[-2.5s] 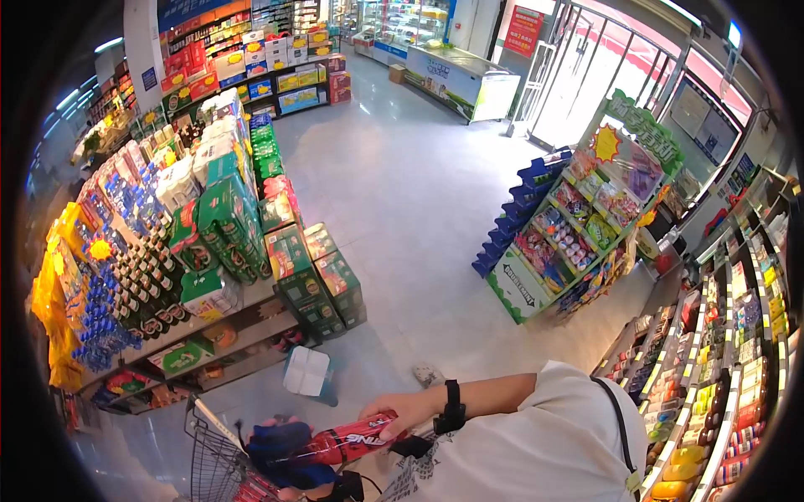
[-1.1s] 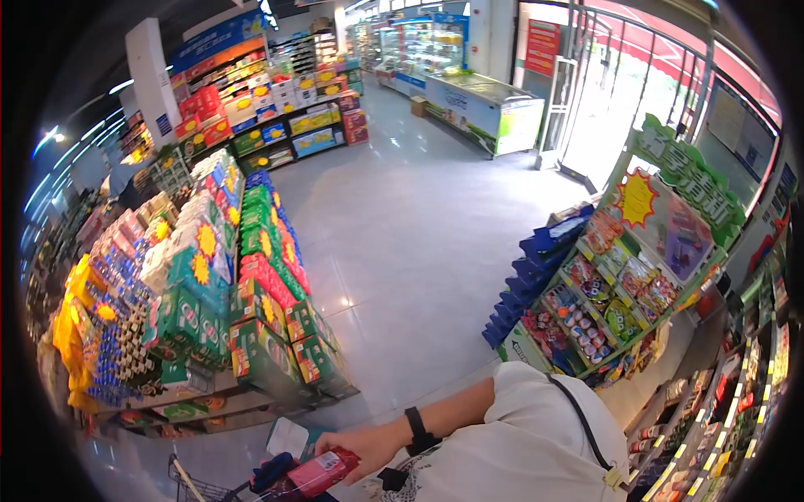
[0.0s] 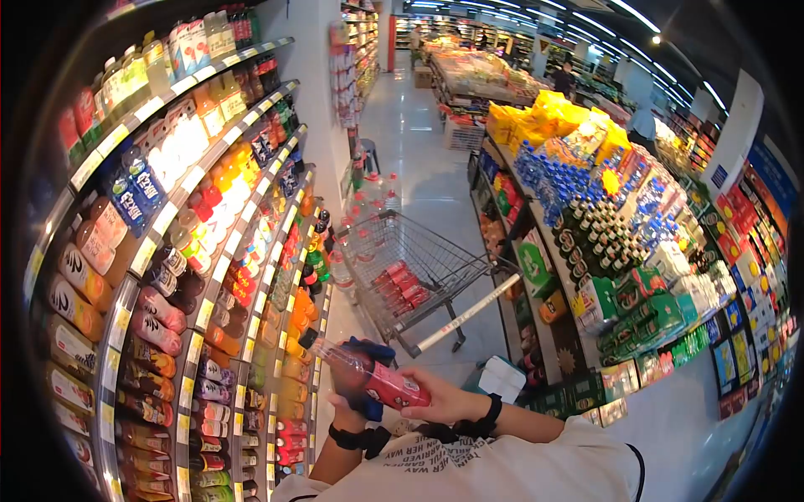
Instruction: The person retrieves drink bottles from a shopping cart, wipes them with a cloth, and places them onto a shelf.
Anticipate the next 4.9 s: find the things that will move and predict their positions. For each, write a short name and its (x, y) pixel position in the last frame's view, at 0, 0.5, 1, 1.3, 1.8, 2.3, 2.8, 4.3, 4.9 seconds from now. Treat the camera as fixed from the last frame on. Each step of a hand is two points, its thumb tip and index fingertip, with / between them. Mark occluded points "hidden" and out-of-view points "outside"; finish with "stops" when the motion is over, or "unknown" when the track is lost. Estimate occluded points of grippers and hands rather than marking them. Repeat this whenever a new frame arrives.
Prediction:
red drink bottle with black cap: (374, 378) (377, 364) (402, 365) (395, 396) (343, 427) (395, 375) (404, 356) (432, 376) (403, 359)
dark blue cloth: (359, 380) (325, 368) (410, 367) (364, 419) (324, 443) (351, 412) (415, 365) (395, 406) (381, 406)
left hand: (324, 403)/(346, 340) (301, 404)/(295, 343) (406, 404)/(374, 344) (367, 456)/(324, 411) (330, 474)/(296, 427) (344, 444)/(321, 391) (418, 375)/(377, 353) (418, 422)/(352, 400) (399, 395)/(364, 389)
right hand: (403, 413)/(393, 380) (422, 378)/(402, 336) (447, 348)/(421, 360) (437, 376)/(409, 367) (388, 422)/(359, 393) (434, 363)/(405, 352) (450, 353)/(423, 341) (466, 380)/(435, 368) (421, 346)/(408, 325)

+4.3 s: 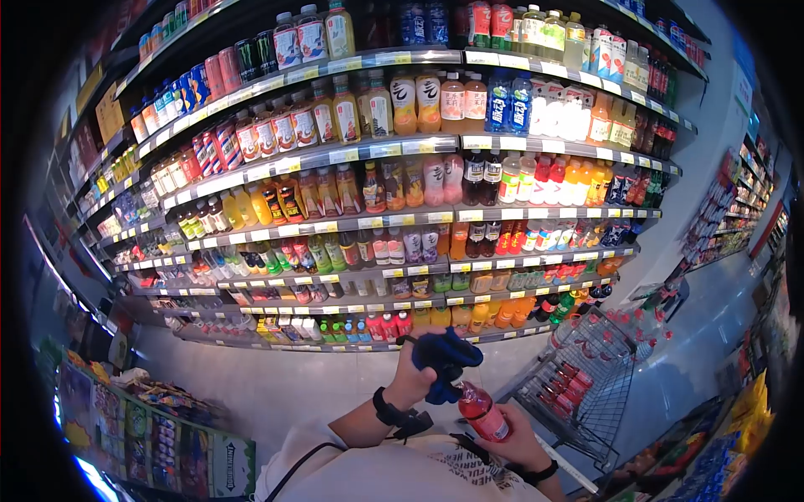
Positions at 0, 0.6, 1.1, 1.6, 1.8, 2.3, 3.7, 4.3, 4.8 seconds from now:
red drink bottle with black cap: (479, 409) (492, 380) (420, 338) (375, 303) (394, 296) (432, 321) (484, 393) (502, 367) (527, 395)
dark blue cloth: (443, 361) (442, 355) (367, 287) (320, 256) (340, 252) (376, 267) (439, 367) (440, 337) (489, 364)
left hand: (430, 378)/(443, 329) (455, 366)/(456, 339) (369, 330)/(361, 272) (321, 288)/(327, 248) (347, 274)/(350, 243) (380, 294)/(386, 257) (451, 404)/(444, 348) (449, 336)/(448, 312) (489, 394)/(496, 349)
right hand: (477, 442)/(487, 412) (507, 395)/(525, 373) (445, 349)/(434, 345) (383, 315)/(386, 311) (390, 317)/(408, 295) (429, 341)/(451, 316) (483, 419)/(494, 383) (511, 386)/(541, 365) (546, 405)/(552, 384)

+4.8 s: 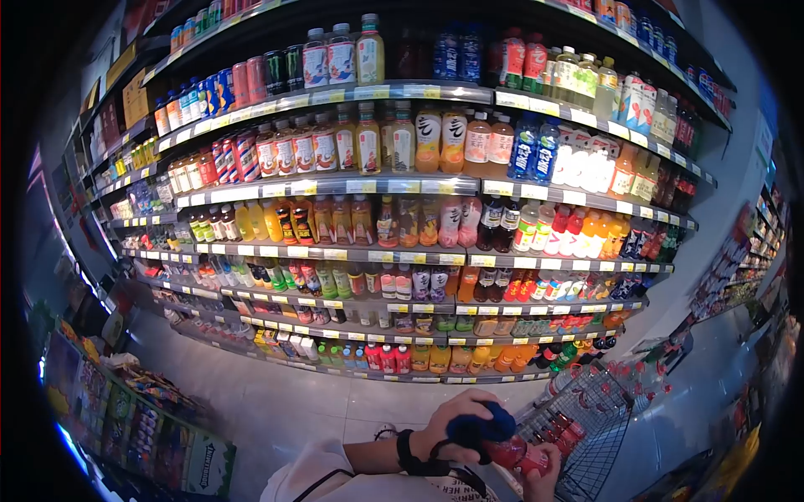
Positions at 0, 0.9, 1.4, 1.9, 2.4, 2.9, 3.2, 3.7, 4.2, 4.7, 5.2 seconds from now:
red drink bottle with black cap: (515, 454) (499, 430) (499, 419) (507, 449) (460, 430) (412, 383) (381, 365) (348, 298) (366, 281) (370, 254) (353, 268)
dark blue cloth: (480, 428) (482, 385) (484, 367) (498, 403) (443, 409) (421, 409) (386, 381) (330, 338) (341, 322) (345, 292) (311, 273)
left hand: (476, 457)/(489, 413) (478, 378)/(483, 364) (480, 359)/(489, 351) (474, 412)/(496, 381) (435, 425)/(439, 385) (397, 399)/(418, 377) (355, 348)/(404, 357) (306, 306)/(356, 311) (326, 288)/(383, 307) (329, 269)/(361, 272) (317, 300)/(308, 269)
right hand: (532, 467)/(542, 445) (498, 463)/(530, 442) (494, 452)/(529, 431) (530, 475)/(524, 461) (493, 446)/(479, 439) (429, 430)/(449, 385) (413, 360)/(419, 324) (343, 298)/(350, 261) (377, 259)/(376, 251) (371, 254)/(390, 246) (365, 255)/(367, 257)

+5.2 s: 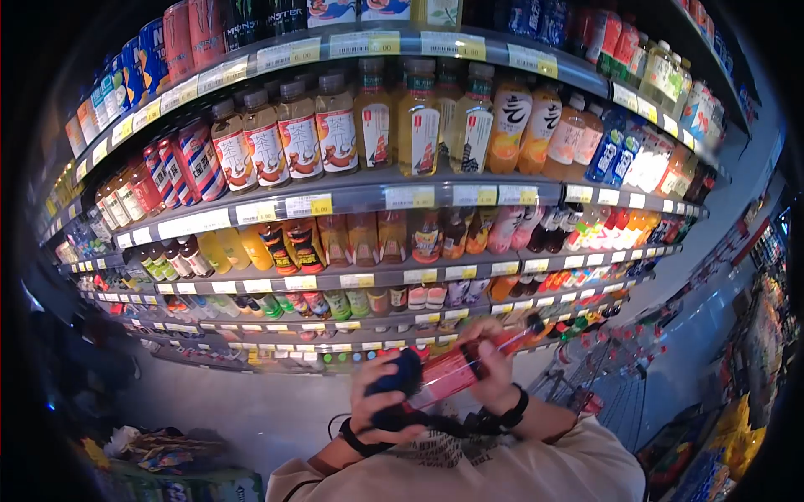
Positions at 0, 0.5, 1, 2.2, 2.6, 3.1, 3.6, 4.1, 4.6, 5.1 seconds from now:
red drink bottle with black cap: (462, 365) (542, 301) outside outside outside (461, 4) hidden hidden hidden hidden
dark blue cloth: (397, 389) (399, 363) (362, 357) (386, 342) (379, 337) (373, 342) (353, 341) (354, 341) (352, 326) (340, 401)
left hand: (423, 428)/(396, 390) (368, 347)/(387, 329) (323, 351)/(334, 324) (342, 334)/(365, 308) (335, 335)/(354, 305) (327, 345)/(340, 311) (307, 345)/(324, 309) (306, 340)/(322, 305) (308, 319)/(334, 287) (309, 387)/(326, 365)
right hand: (482, 348)/(473, 338) (574, 293)/(574, 266) outside (499, 17)/(490, 18) (490, 16)/(479, 12) (480, 20)/(473, 16) (480, 19)/(473, 18) outside (585, 277)/(554, 270) (485, 340)/(474, 333)

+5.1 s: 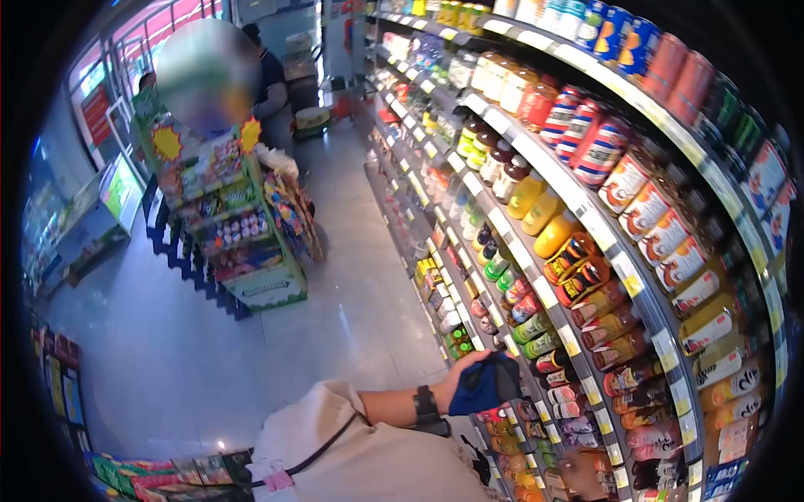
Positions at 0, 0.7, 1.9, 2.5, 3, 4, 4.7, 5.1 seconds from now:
dark blue cloth: (485, 383) (492, 427) outside outside outside (332, 405) (390, 423) (431, 432)
red drink bottle with black cap: hidden outside outside outside outside (325, 447) (286, 415) (492, 452)
left hand: (486, 351)/(514, 358) (510, 395)/(529, 415) outside outside outside (328, 383)/(358, 389) (290, 355)/(329, 360) (428, 420)/(457, 406)
right hand: (555, 470)/(558, 459) outside outside outside outside (331, 470)/(334, 470) (277, 420)/(281, 399) (502, 441)/(497, 426)

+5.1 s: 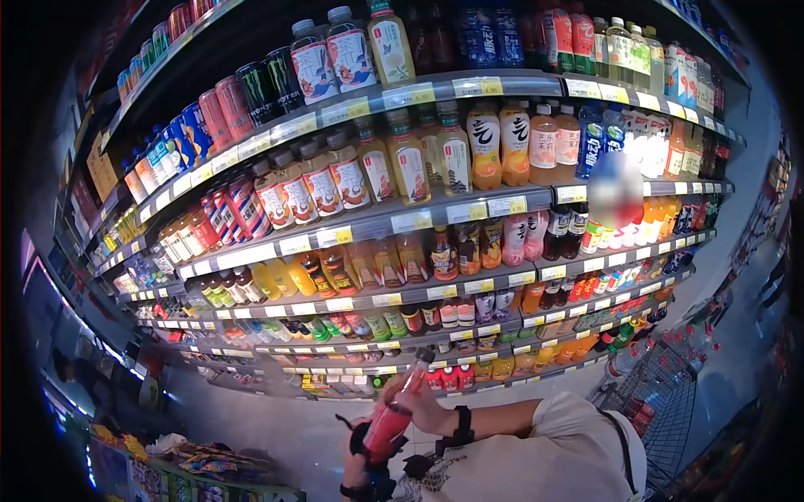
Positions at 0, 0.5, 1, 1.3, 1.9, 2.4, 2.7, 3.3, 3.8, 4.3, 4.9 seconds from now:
dark blue cloth: (374, 448) (373, 464) outside outside outside outside outside outside outside outside outside
red drink bottle with black cap: (393, 413) (355, 419) outside outside outside outside outside outside outside outside outside
left hand: (351, 447)/(369, 419) (341, 447)/(377, 422) outside outside outside outside outside outside outside outside outside
right hand: (394, 401)/(382, 399) (345, 410)/(336, 403) outside unknown

